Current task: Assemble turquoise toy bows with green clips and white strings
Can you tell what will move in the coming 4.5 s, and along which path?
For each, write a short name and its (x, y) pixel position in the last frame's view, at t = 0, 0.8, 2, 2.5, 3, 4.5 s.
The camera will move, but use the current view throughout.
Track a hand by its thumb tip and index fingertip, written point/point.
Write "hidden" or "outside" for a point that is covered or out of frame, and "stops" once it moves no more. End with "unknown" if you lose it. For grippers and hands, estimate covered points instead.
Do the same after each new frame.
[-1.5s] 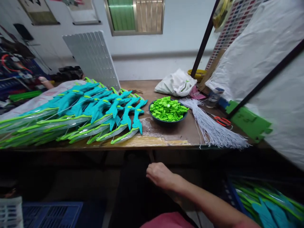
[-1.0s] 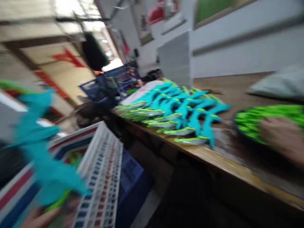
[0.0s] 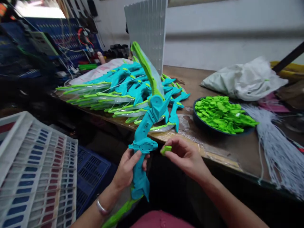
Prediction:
turquoise toy bow with green limbs: (143, 146) (151, 149) hidden (140, 148) (144, 159) (150, 200)
green plastic clip: (166, 150) (157, 152) hidden hidden hidden hidden
left hand: (142, 151)/(144, 152) (154, 155)/(155, 154) unknown
right hand: (166, 152)/(165, 146) (160, 155)/(161, 151) (210, 123)/(208, 124) (215, 124)/(217, 122) (216, 121)/(218, 119) (164, 215)/(155, 209)

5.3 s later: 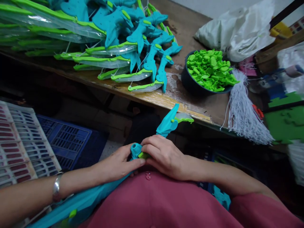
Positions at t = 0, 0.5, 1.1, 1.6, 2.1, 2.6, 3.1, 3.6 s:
turquoise toy bow with green limbs: (138, 152) (137, 149) (136, 150) (139, 158) (152, 146) (146, 140) (169, 135) (151, 155)
green plastic clip: (142, 155) (140, 152) (140, 153) (141, 162) (153, 141) (148, 143) (171, 137) (152, 158)
white string: hidden hidden hidden hidden hidden (226, 119) (171, 116) (162, 132)
left hand: (147, 160)/(141, 161) (147, 157)/(142, 159) (145, 157)/(139, 161) (145, 164)/(143, 166) (145, 150)/(147, 143) (145, 146)/(144, 143) (169, 146)/(168, 142) (148, 163)/(148, 159)
right hand: (143, 158)/(142, 153) (145, 159)/(141, 151) (143, 158)/(138, 144) (140, 159)/(140, 156) (161, 149)/(159, 144) (220, 123)/(217, 128) (163, 153)/(166, 153) (178, 121)/(168, 119)

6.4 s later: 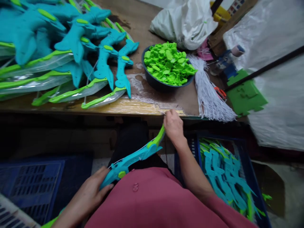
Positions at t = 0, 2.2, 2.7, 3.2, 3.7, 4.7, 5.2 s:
turquoise toy bow with green limbs: (120, 172) hidden outside outside outside (69, 204) (79, 198)
white string: (138, 151) outside outside outside (99, 174) (93, 160) (105, 156)
right hand: (167, 116)/(165, 116) outside outside outside outside outside/(22, 197) (15, 194)/(19, 203)

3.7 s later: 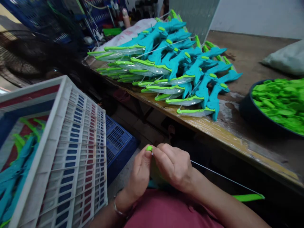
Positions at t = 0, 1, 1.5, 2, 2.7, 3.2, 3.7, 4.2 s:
turquoise toy bow with green limbs: (159, 184) (174, 172) (176, 173) (177, 175) (176, 178) (181, 181) (190, 189) (184, 196)
white string: (209, 170) (201, 156) (211, 159) (210, 161) (206, 161) (217, 168) (260, 204) (233, 191)
left hand: (148, 151)/(157, 154) (147, 144)/(151, 147) (156, 141)/(153, 148) (156, 141)/(157, 149) (156, 141)/(157, 149) (161, 140)/(158, 152) (172, 145)/(169, 155) (166, 146)/(163, 157)
right hand: (156, 156)/(152, 153) (149, 142)/(154, 147) (161, 144)/(160, 150) (163, 144)/(159, 146) (159, 147)/(157, 146) (175, 156)/(173, 163) (195, 159)/(190, 164) (168, 170)/(173, 160)

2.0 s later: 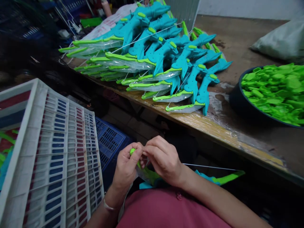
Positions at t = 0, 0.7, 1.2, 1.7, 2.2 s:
turquoise toy bow with green limbs: (164, 184) (163, 187) (168, 191) (177, 200) (171, 207)
white string: (197, 165) (193, 166) (204, 173) (248, 212) (221, 199)
left hand: (141, 147)/(143, 155) (140, 147)/(143, 156) (146, 146)/(144, 159) (156, 152)/(154, 163) (150, 153)/(149, 165)
right hand: (147, 152)/(143, 154) (141, 156)/(141, 155) (161, 163)/(160, 171) (181, 167)/(176, 172) (153, 182)/(157, 170)

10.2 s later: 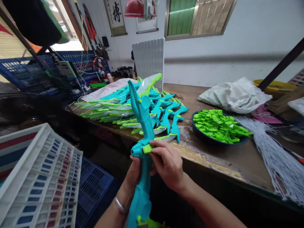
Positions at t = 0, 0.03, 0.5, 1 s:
turquoise toy bow with green limbs: hidden hidden (144, 154) (145, 161)
green plastic clip: (147, 149) (146, 150) (147, 155) (147, 164)
right hand: (152, 152)/(151, 154) (152, 153)/(151, 155) (152, 161)/(147, 155) (147, 168)/(154, 139)

